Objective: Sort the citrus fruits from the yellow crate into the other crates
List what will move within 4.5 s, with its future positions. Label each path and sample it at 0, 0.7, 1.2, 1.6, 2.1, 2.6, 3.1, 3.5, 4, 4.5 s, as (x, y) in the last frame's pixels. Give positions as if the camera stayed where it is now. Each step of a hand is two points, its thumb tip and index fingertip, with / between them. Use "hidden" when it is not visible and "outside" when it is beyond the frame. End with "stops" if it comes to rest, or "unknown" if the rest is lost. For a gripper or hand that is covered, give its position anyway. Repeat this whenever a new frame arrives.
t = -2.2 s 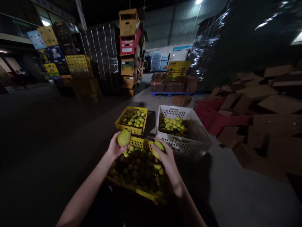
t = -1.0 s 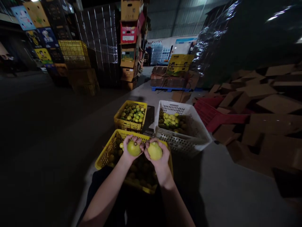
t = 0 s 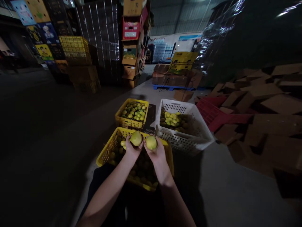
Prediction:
pale yellow-green lemon: (136, 139) (137, 137) (135, 135) (134, 134) (133, 134) (129, 135) (132, 133) (134, 135) (134, 132) (135, 130)
half-green, half-yellow lemon: (151, 143) (150, 141) (150, 140) (151, 142) (150, 145) (148, 144) (146, 139) (146, 139) (150, 135) (150, 134)
left hand: (132, 134)/(136, 132) (133, 133)/(137, 128) (130, 130)/(135, 128) (130, 129)/(135, 129) (129, 129)/(133, 127) (126, 130)/(132, 128) (126, 130)/(138, 132) (133, 130)/(133, 128) (137, 134)/(132, 127) (129, 127)/(134, 128)
right hand: (150, 139)/(152, 137) (153, 138)/(152, 137) (149, 140)/(150, 135) (153, 138)/(153, 135) (153, 137)/(153, 137) (150, 136)/(148, 136) (149, 134)/(144, 136) (143, 137)/(147, 135) (144, 141)/(155, 130) (150, 141)/(152, 130)

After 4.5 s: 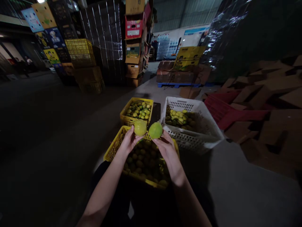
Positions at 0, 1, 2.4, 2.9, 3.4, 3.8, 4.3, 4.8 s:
pale yellow-green lemon: (140, 127) (119, 134) (188, 101) hidden hidden hidden hidden hidden
half-green, half-yellow lemon: (156, 131) (140, 109) hidden hidden hidden hidden hidden hidden
left hand: (134, 125)/(139, 125) (116, 128)/(119, 129) (162, 101)/(165, 104) unknown
right hand: (156, 138)/(157, 127) (144, 124)/(143, 125) (191, 139)/(192, 139) (195, 143)/(196, 142) (193, 141)/(192, 139) (190, 139)/(191, 140) (186, 139)/(185, 139) (183, 139)/(184, 139)

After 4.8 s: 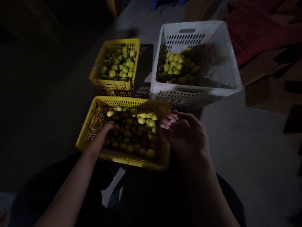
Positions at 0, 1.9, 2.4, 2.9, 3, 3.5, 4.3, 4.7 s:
blemished yellow lemon: hidden (173, 133) (191, 139) (145, 130) (140, 130) (132, 144) (141, 132) (133, 131)
smooth yellow lemon: hidden hidden hidden hidden (107, 95) (93, 120) (85, 136) (110, 142)
left hand: (119, 129)/(115, 128) (132, 139)/(130, 134) (127, 139)/(126, 136) unknown
right hand: (177, 113)/(179, 113) (179, 124)/(174, 122) (200, 132)/(190, 127) (151, 119)/(152, 118) (145, 120)/(146, 118) (137, 127)/(131, 133) (151, 118)/(148, 115) (139, 119)/(136, 116)

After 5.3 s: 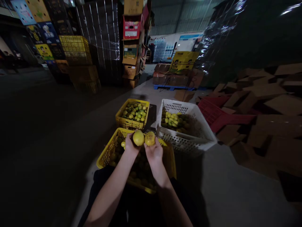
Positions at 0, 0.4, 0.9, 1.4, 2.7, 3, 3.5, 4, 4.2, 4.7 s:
smooth yellow lemon: (138, 137) (135, 136) (133, 134) (132, 135) (134, 134) (135, 134) (136, 135) (132, 134) stops
left hand: (134, 133)/(135, 129) (131, 128)/(134, 129) (128, 129)/(132, 126) (128, 132)/(136, 132) (140, 139)/(133, 126) (141, 139)/(134, 127) (141, 140)/(136, 128) (128, 130)/(135, 131) stops
right hand: (155, 136)/(155, 137) (153, 135)/(152, 135) (154, 137)/(154, 137) (150, 134)/(147, 137) (145, 137)/(152, 129) (145, 137)/(153, 131) (144, 139)/(150, 131) (157, 142)/(155, 136) (155, 139)/(152, 136) (154, 137)/(150, 139)

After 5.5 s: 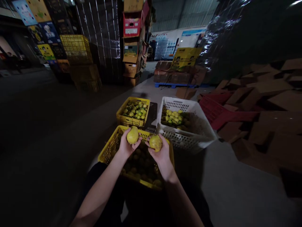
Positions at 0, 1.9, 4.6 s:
blemished yellow lemon: (155, 143) (137, 136) hidden
smooth yellow lemon: (133, 136) (118, 136) hidden
left hand: (131, 129)/(136, 130) (115, 131)/(119, 127) (119, 156)/(118, 154)
right hand: (157, 135)/(154, 136) (139, 131)/(138, 133) (133, 171)/(133, 167)

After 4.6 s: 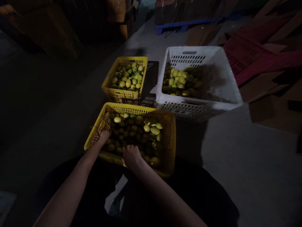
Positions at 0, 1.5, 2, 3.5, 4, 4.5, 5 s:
elongated yellow lemon: hidden (162, 135) (152, 142) (132, 135) (153, 126) (146, 130) (150, 130)
rounded yellow lemon: hidden hidden (122, 124) (114, 119) (126, 132) (123, 133) (124, 140)
left hand: (114, 136)/(113, 133) (125, 133)/(124, 131) (123, 130)/(120, 124) (107, 115)/(116, 118) (129, 140)/(127, 133) (126, 149)/(117, 124) (123, 157)/(115, 129)
right hand: (124, 158)/(125, 152) (166, 129)/(164, 129) (155, 142)/(154, 135) (130, 141)/(135, 126) (149, 131)/(157, 121) (139, 137)/(153, 126) (142, 144)/(161, 126)

